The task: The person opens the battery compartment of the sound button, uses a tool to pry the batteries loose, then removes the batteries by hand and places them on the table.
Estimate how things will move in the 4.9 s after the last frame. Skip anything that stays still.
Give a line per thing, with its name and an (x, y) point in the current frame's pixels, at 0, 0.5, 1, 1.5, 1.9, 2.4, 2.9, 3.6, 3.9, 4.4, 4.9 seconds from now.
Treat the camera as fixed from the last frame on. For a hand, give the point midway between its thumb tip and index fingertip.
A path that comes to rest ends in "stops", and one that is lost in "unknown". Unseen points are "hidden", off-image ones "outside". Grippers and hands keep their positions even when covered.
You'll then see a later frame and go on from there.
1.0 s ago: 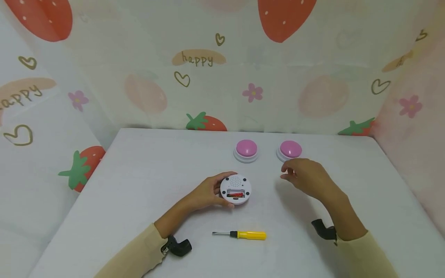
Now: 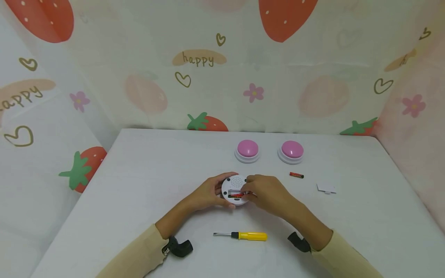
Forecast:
red battery: (236, 195) (237, 195) (243, 192) (268, 183) (286, 181) (296, 180) stops
right hand: (239, 193) (239, 192) (246, 190) (270, 184) (286, 182) (295, 181) (296, 180) (300, 180) (307, 181) (305, 188) (279, 191)

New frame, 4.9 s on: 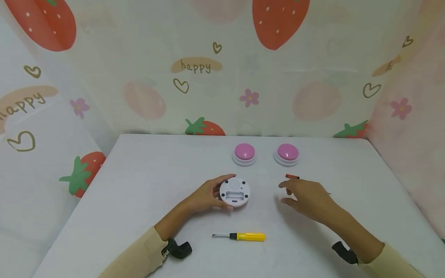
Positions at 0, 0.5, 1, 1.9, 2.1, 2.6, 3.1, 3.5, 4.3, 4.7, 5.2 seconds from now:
pink and white sound button: (235, 192) (234, 192) (227, 187) (203, 152) stops
left hand: (231, 188) (229, 187) (223, 183) (201, 152) (199, 152) (196, 152) (204, 142) (227, 143) (236, 155) stops
right hand: (275, 192) (245, 190) (234, 186) (209, 157) (207, 157) (207, 153) (226, 145) (239, 144) (243, 154) stops

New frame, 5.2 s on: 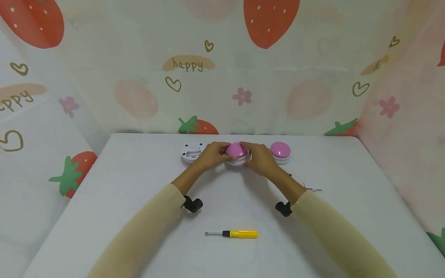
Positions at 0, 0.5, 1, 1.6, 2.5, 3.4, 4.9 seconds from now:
pink and white sound button: (237, 153) (237, 162) (238, 170) (236, 180) (235, 184) (231, 189) (232, 197)
white battery cover: hidden hidden hidden (233, 187) (237, 191) (231, 196) (231, 205)
left hand: (231, 151) (228, 161) (226, 168) (224, 172) (225, 182) (224, 186) (228, 193)
right hand: (238, 153) (238, 162) (240, 168) (239, 177) (239, 181) (234, 187) (230, 197)

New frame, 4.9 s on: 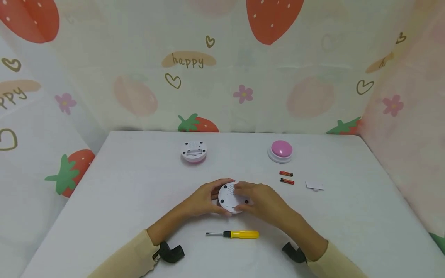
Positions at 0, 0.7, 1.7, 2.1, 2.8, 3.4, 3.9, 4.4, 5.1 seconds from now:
white battery cover: (232, 205) (230, 204) (230, 203) (230, 203) (230, 202) (230, 201) (243, 194) (275, 190) (309, 196)
right hand: (231, 197) (238, 205) (237, 206) (236, 205) (234, 201) (236, 200) (245, 194) (271, 188) (303, 194)

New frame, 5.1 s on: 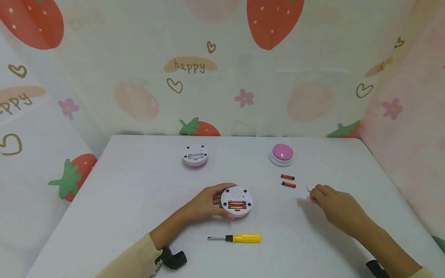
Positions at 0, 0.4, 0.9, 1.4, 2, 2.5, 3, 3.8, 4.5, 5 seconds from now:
yellow-handled screwdriver: (235, 239) (235, 239) (235, 239) (235, 239) (235, 239) (235, 239) (234, 237) (241, 225) (263, 193) (266, 191)
right hand: (305, 197) (313, 199) (312, 199) (297, 199) (255, 220) (238, 233) (234, 234) (239, 223) (261, 195) (262, 191)

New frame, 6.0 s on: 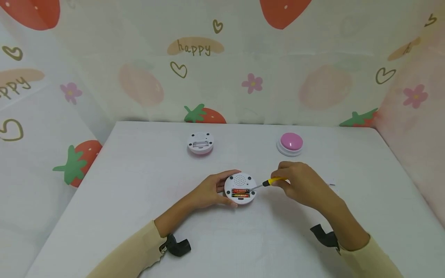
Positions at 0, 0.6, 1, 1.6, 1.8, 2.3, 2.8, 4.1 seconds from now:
yellow-handled screwdriver: (271, 181) (273, 180) (269, 186) stops
right hand: (266, 181) (268, 180) (265, 186) (264, 186) (264, 186) (261, 189) stops

